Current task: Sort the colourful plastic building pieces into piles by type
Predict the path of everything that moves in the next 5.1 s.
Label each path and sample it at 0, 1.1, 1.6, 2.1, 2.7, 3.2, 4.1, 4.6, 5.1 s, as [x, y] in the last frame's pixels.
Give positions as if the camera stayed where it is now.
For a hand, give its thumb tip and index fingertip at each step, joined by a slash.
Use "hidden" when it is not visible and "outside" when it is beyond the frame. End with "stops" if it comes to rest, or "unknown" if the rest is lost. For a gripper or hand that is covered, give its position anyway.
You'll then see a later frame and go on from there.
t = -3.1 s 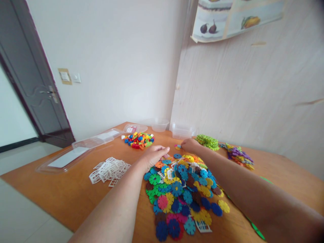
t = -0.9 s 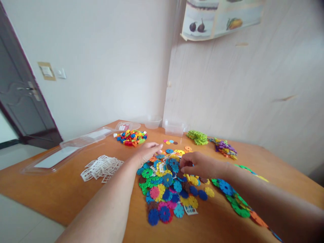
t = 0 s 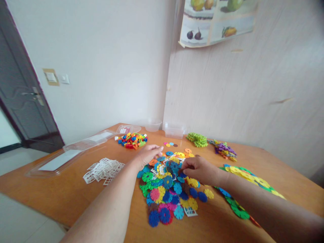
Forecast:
small brown snowflake disc: [181, 171] [175, 145] [173, 145] [174, 145] [172, 145] [172, 145] hidden hidden hidden
small dark blue snowflake disc: hidden hidden hidden hidden hidden [183, 171] [174, 145] stops
left hand: [163, 147]/[162, 154] [153, 139]/[155, 146] [157, 143]/[158, 150] [158, 143]/[159, 152] [163, 145]/[161, 155] [162, 144]/[162, 151] [159, 143]/[162, 150] [157, 140]/[162, 149] [160, 141]/[162, 149]
right hand: [187, 173]/[184, 174] [170, 143]/[171, 141] [170, 144]/[170, 142] [169, 143]/[170, 142] [186, 170]/[185, 168] [188, 175]/[187, 175] [171, 145]/[172, 144] [170, 142]/[170, 142] [188, 168]/[186, 168]

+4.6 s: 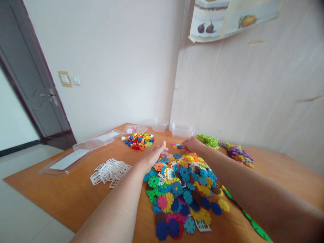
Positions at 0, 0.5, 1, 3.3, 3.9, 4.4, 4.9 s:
right hand: [177, 144]/[178, 143] [198, 173]/[196, 173] [203, 190]/[204, 186] [213, 204]/[205, 192] [210, 201]/[205, 189] [214, 195]/[211, 196] [212, 198]/[208, 200]

